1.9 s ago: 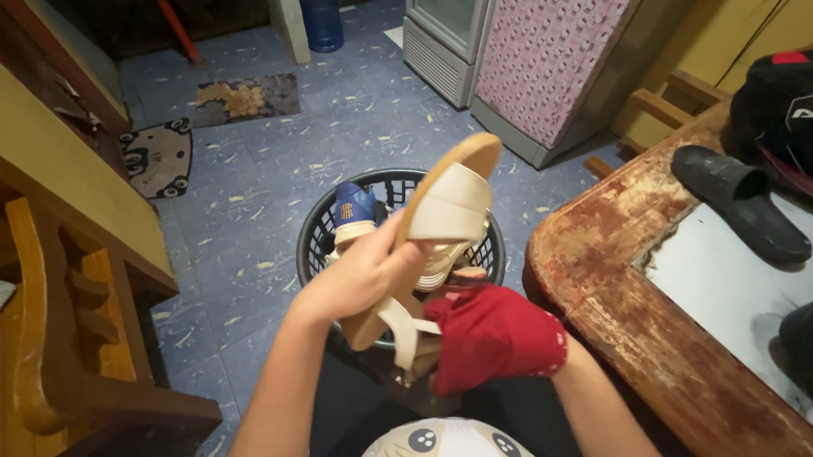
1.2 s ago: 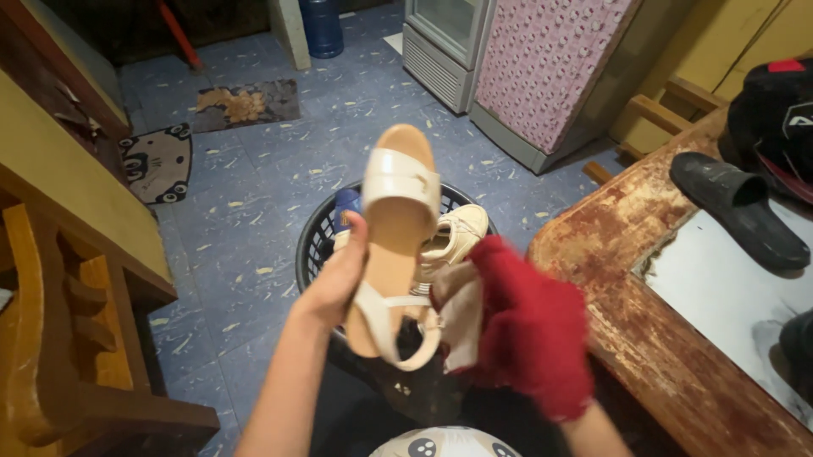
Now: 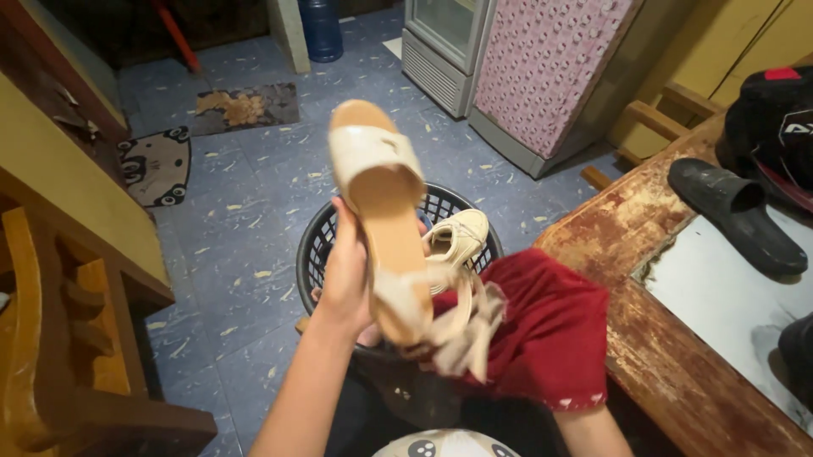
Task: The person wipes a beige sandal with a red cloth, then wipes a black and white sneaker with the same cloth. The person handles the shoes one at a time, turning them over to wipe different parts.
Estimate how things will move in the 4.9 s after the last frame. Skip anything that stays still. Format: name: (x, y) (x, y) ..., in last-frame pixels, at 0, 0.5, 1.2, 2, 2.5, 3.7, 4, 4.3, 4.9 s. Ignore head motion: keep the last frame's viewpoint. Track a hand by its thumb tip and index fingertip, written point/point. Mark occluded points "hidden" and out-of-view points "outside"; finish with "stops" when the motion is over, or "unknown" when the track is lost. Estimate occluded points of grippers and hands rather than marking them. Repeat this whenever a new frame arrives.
beige sandal with cream straps: (387, 228) (414, 230) (377, 232) (375, 215) (357, 226) (392, 247) (417, 247) (401, 243) (428, 265)
red cloth: (533, 328) (464, 338) (494, 359) (441, 328) (473, 361) (465, 362) (484, 355) (468, 326) (477, 359)
left hand: (334, 204)/(405, 209) (379, 228)/(425, 223) (344, 224)/(373, 219) (362, 240)/(349, 215) (315, 226)/(365, 221) (385, 238)/(429, 247) (412, 235)/(448, 252) (405, 250)/(427, 236) (423, 272)/(436, 253)
right hand: (473, 349)/(477, 294) (405, 355)/(398, 303) (439, 333)/(443, 290) (403, 331)/(397, 301) (411, 378)/(414, 334) (423, 342)/(429, 305) (428, 354)/(428, 315) (420, 330)/(414, 291) (419, 373)/(413, 337)

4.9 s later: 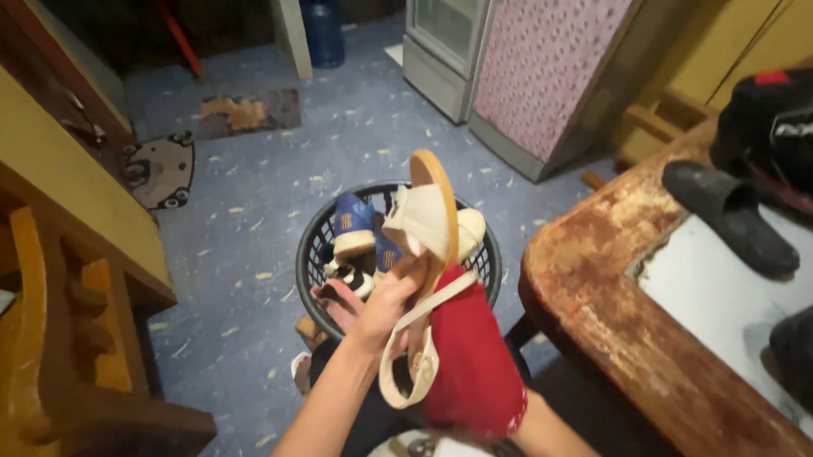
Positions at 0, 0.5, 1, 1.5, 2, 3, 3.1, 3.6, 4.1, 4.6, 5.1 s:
beige sandal with cream straps: (422, 267) (447, 309) (441, 312) (436, 281) (429, 288) (428, 308) (435, 309) (447, 281) (437, 278) (462, 262) (546, 262)
red cloth: (467, 355) (521, 295) (519, 296) (503, 291) (484, 284) (511, 307) (526, 302) (502, 330) (480, 330) (499, 318) (603, 383)
left hand: (417, 273)/(429, 255) (448, 307)/(451, 271) (416, 316)/(450, 261) (425, 286)/(423, 274) (426, 291)/(421, 280) (433, 297)/(424, 284) (431, 297)/(426, 283) (413, 271)/(436, 265) (413, 283)/(427, 262) (434, 257)/(441, 236) (506, 260)/(511, 239)
right hand: (411, 369)/(406, 334) (473, 305)/(475, 278) (489, 298)/(478, 281) (466, 280)/(468, 260) (445, 279)/(444, 261) (479, 294)/(483, 266) (486, 283)/(493, 254) (450, 330)/(455, 287) (456, 333)/(447, 305) (457, 333)/(448, 295) (589, 344)/(600, 341)

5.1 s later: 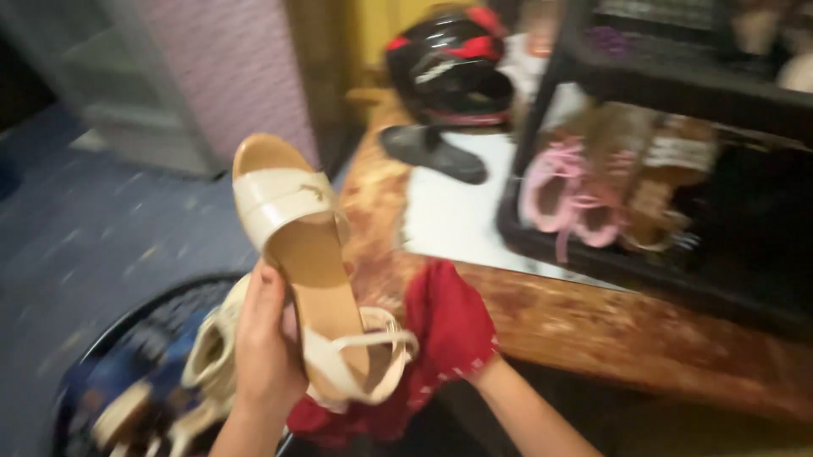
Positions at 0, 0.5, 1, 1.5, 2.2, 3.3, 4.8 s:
beige sandal with cream straps: (309, 267) (560, 252) (658, 187) (707, 183) outside hidden hidden
red cloth: (438, 333) (647, 359) (637, 366) (639, 374) (660, 391) (434, 359) (327, 375)
black and white sneaker: (156, 374) (156, 374) (156, 374) (156, 374) (156, 374) (156, 374) (107, 389)
pink sandal: hidden hidden hidden hidden hidden (200, 351) (91, 441)
left hand: (281, 280)/(289, 252) (559, 232)/(564, 230) (653, 170)/(651, 154) (706, 173)/(684, 165) (554, 357)/(566, 303) (242, 325)/(225, 315) (131, 360)/(129, 358)
right hand: (415, 305)/(424, 297) (668, 316)/(650, 320) (621, 330)/(619, 334) (617, 338)/(621, 342) (603, 342)/(618, 347) (416, 349)/(446, 333) (297, 424)/(312, 388)

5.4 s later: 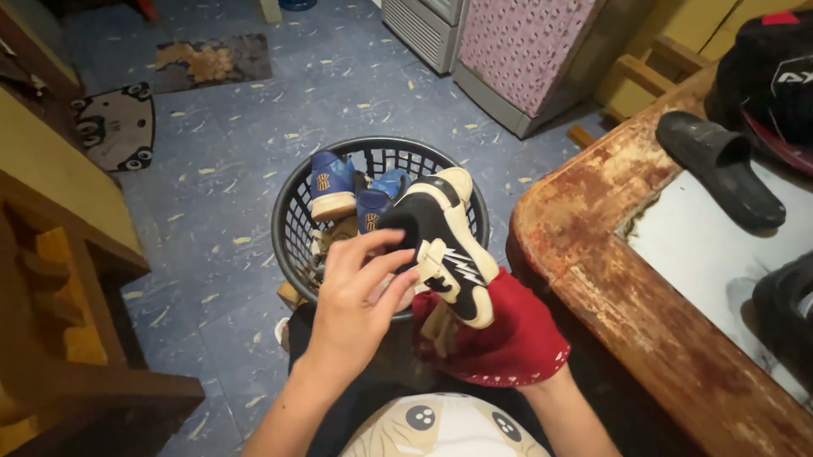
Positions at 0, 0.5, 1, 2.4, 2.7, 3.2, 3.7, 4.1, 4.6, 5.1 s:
red cloth: (506, 336) (506, 350) (509, 340) (524, 298) (643, 237) (675, 212) (637, 272) (609, 274) (461, 262) (497, 279)
black and white sneaker: (442, 248) (448, 272) (451, 268) (427, 288) (418, 280) (412, 258) (414, 251) (449, 250) (395, 262) (407, 257)
left hand: (413, 279)/(405, 253) (427, 277)/(428, 248) (418, 277)/(432, 270) (425, 287)/(451, 287) (376, 267)/(416, 252) (365, 256)/(407, 236) (376, 251)/(409, 234) (408, 242)/(450, 229) (425, 259)/(447, 277) (410, 264)/(436, 277)
right hand: (432, 351)/(434, 280) (439, 332)/(428, 298) (445, 355)/(450, 291) (459, 341)/(435, 287) (581, 269)/(560, 228) (658, 265)/(648, 250) (699, 319)/(664, 303) (645, 219)/(652, 221) (497, 240)/(484, 212) (534, 230)/(531, 209)

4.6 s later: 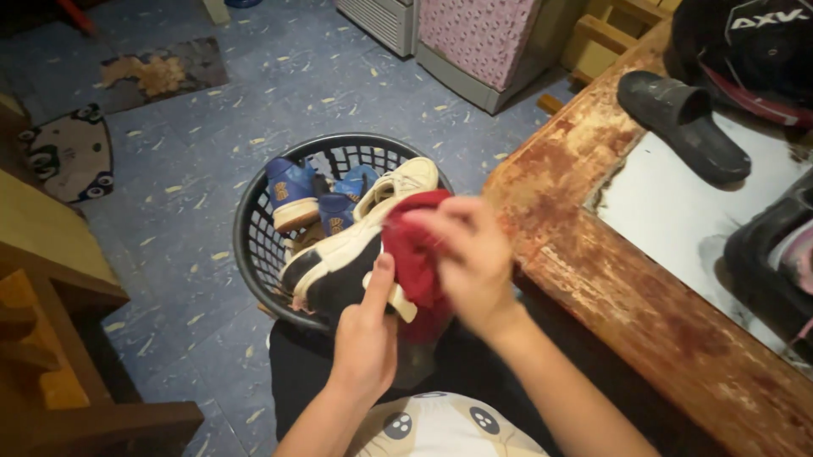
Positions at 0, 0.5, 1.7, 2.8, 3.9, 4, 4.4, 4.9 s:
red cloth: (417, 260) (461, 270) (423, 291) (433, 286) (416, 296) (436, 295) (433, 271) (451, 283)
left hand: (380, 261)/(408, 275) (362, 269)/(395, 278) (365, 280)/(382, 317) (379, 284)/(388, 336) (405, 319)/(417, 285) (402, 324)/(416, 286) (408, 317)/(421, 286) (389, 315)/(391, 318)
right hand: (448, 235)/(429, 208) (492, 216)/(486, 195) (409, 239)/(410, 229) (417, 238)/(421, 224) (410, 273)/(403, 257) (430, 247)/(429, 234) (418, 248)/(416, 234) (445, 230)/(446, 219)

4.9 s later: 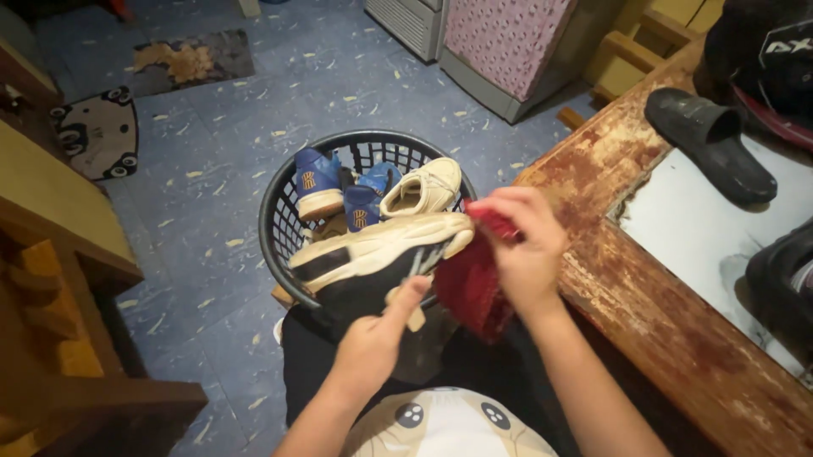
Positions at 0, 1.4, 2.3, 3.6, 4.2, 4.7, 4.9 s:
red cloth: (475, 277) (436, 269) (456, 334) (461, 334) (426, 302) (433, 307) (433, 285)
black and white sneaker: (379, 260) (396, 244) (371, 236) (409, 247) (387, 249) (378, 257) (384, 246)
left hand: (410, 305)/(410, 309) (357, 243)/(429, 229) (366, 241)/(420, 254) (332, 237)/(400, 221) (370, 271)/(431, 271) (356, 278)/(424, 255) (351, 265)/(427, 250)
right hand: (474, 224)/(477, 213) (435, 259)/(431, 244) (408, 286)/(421, 287) (456, 278)/(455, 271) (406, 268)/(411, 254) (419, 258)/(427, 245) (412, 276)/(419, 262)

